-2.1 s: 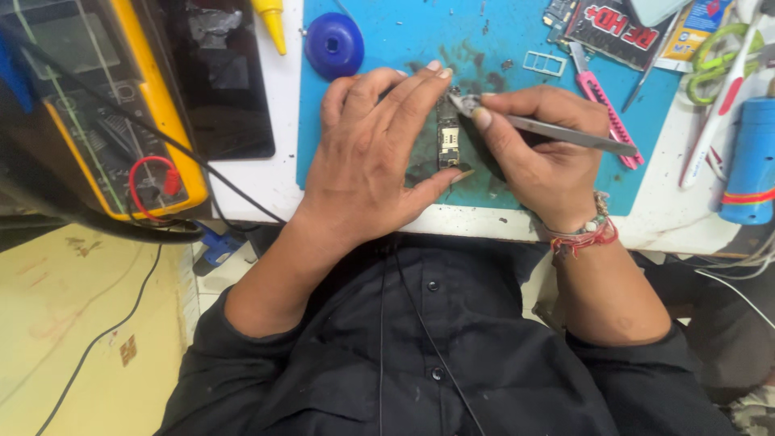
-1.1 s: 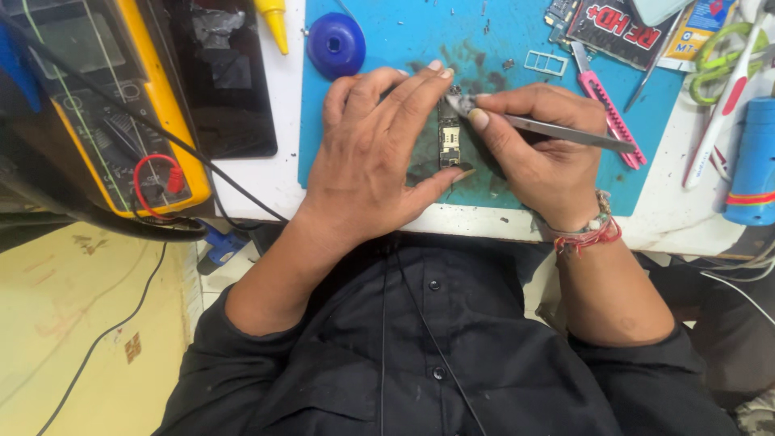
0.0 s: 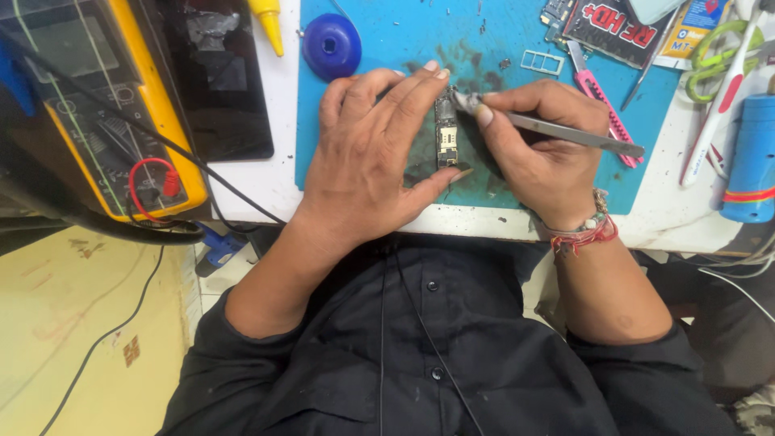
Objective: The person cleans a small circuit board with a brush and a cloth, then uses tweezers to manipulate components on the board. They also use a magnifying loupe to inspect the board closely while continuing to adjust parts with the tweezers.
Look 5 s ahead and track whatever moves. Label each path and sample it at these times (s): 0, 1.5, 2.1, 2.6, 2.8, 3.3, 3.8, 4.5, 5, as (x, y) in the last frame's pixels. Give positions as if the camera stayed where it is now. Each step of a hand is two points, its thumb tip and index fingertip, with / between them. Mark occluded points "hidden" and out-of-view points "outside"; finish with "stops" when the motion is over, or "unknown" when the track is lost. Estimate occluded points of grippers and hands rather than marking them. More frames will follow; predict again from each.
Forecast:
metal tweezers: (552, 130) (549, 134) (585, 124) (540, 155) (547, 146) (491, 122) (496, 123) (502, 129) (503, 131)
crumpled grey cloth: (466, 102) (462, 104) (483, 114) (450, 160) (455, 160) (373, 4) (389, 8) stops
left hand: (455, 175)/(440, 74) (456, 175)/(441, 73) (460, 179)/(439, 74) (450, 173)/(451, 128) (451, 169)/(441, 148) (384, 109)/(372, 48) (457, 160)/(446, 102) (468, 181)/(445, 100) (468, 180)/(440, 101)
right hand: (486, 110)/(494, 111) (480, 112)/(486, 106) (508, 112)/(513, 114) (471, 166)/(471, 143) (509, 152)/(492, 140) (432, 162)/(467, 107) (448, 146)/(470, 107) (450, 137)/(476, 111) (449, 139)/(477, 112)

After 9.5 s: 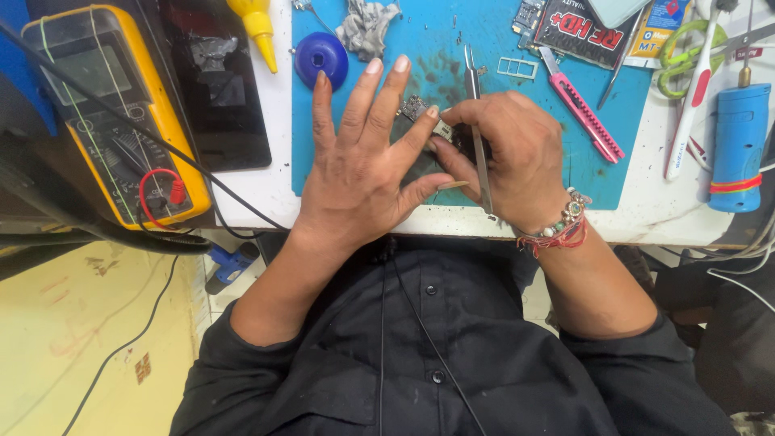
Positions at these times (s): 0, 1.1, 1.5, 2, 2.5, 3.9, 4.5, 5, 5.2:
small phone circuit board: (432, 120) (438, 126) (438, 124) (434, 122) (427, 131) (443, 136) (437, 130) stops
metal tweezers: (478, 131) (522, 137) (479, 157) (477, 135) (494, 140) (476, 194) (603, 67) (664, 61) (644, 88)
pale blue phone-shaped cover: (616, 10) (616, 10) (616, 10) (616, 10) (616, 10) (616, 10) outside outside outside
left hand: (453, 182)/(426, 114) (355, 134)/(325, 136) (397, 148)/(384, 107) (398, 153)/(393, 111) (401, 155)/(398, 83) (414, 161)/(420, 112) (415, 157)/(415, 114) stops
right hand: (431, 143)/(451, 119) (476, 124)/(488, 122) (444, 153)/(452, 141) (450, 137)/(454, 117) (460, 139)/(486, 85) (446, 170)/(451, 162) (581, 57)/(597, 26) (680, 32)/(680, 20) (659, 53)/(659, 39)

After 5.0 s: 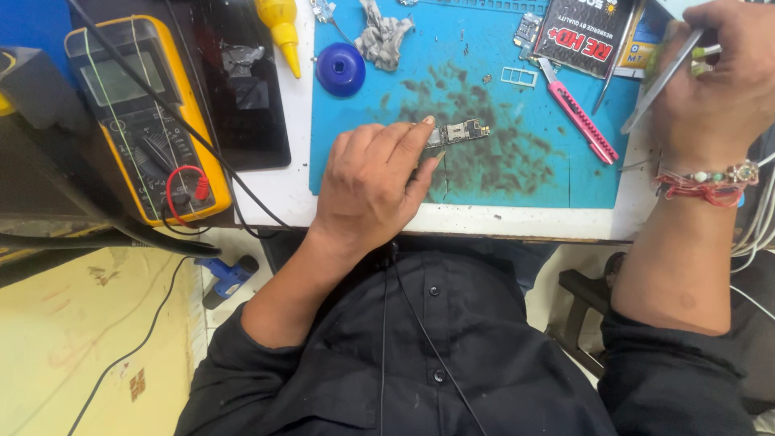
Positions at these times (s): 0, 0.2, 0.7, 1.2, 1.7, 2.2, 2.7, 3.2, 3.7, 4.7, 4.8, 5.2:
small phone circuit board: (449, 134) (450, 136) (456, 133) (453, 130) (448, 121) (444, 119) (449, 121) (445, 121) (451, 121) (451, 114) stops
metal tweezers: (664, 78) (645, 102) (522, 176) (516, 203) (489, 206) (521, 193) (553, 180) (583, 167) (570, 166) (490, 159) stops
white magnifying loupe: hidden hidden hidden hidden hidden hidden hidden (527, 146) (525, 146) (447, 137) stops
pale blue phone-shaped cover: (681, 8) (683, 16) (597, 29) stops
left hand: (430, 164)/(430, 120) (433, 166)/(431, 121) (428, 172)/(442, 127) (426, 178)/(434, 131) (430, 174)/(433, 137) (423, 172)/(428, 133) (424, 172)/(427, 115) (419, 171)/(424, 113) (417, 168)/(427, 114) (407, 169)/(414, 114) stops
right hand: (678, 51)/(678, 40) (658, 70)/(659, 57) (485, 146)/(504, 111) (483, 176)/(497, 157) (460, 180)/(469, 167) (709, 144)/(706, 159) (699, 131)/(700, 135) (552, 140)/(565, 130) (534, 163)/(550, 135) (442, 161)/(474, 128) stops

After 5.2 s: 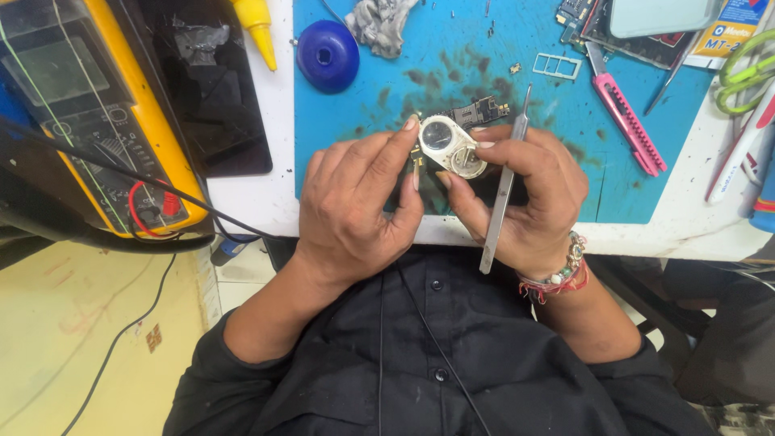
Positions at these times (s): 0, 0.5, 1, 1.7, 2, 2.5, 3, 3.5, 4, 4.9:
metal tweezers: (505, 182) (506, 182) (503, 184) (504, 184) (505, 185) (491, 237) (474, 269) (527, 231) (543, 208) (517, 186)
white magnifying loupe: (452, 145) (452, 146) (450, 147) (451, 147) (451, 148) (432, 199) (420, 222) (445, 212) (417, 150) (419, 151)
left hand: (409, 179)/(412, 120) (410, 179)/(412, 120) (410, 179)/(411, 120) (412, 182)/(412, 117) (412, 183)/(414, 119) (440, 238)/(422, 182) (432, 255)/(415, 175) (437, 231)/(440, 184) (429, 166)/(409, 121) (432, 165)/(413, 127)
right hand: (445, 177)/(487, 146) (442, 179)/(486, 148) (438, 181)/(484, 149) (441, 180)/(486, 150) (441, 180)/(485, 150) (424, 231)/(467, 219) (442, 245)/(450, 236) (470, 203)/(498, 194) (520, 174)/(513, 146) (475, 159)/(487, 133)

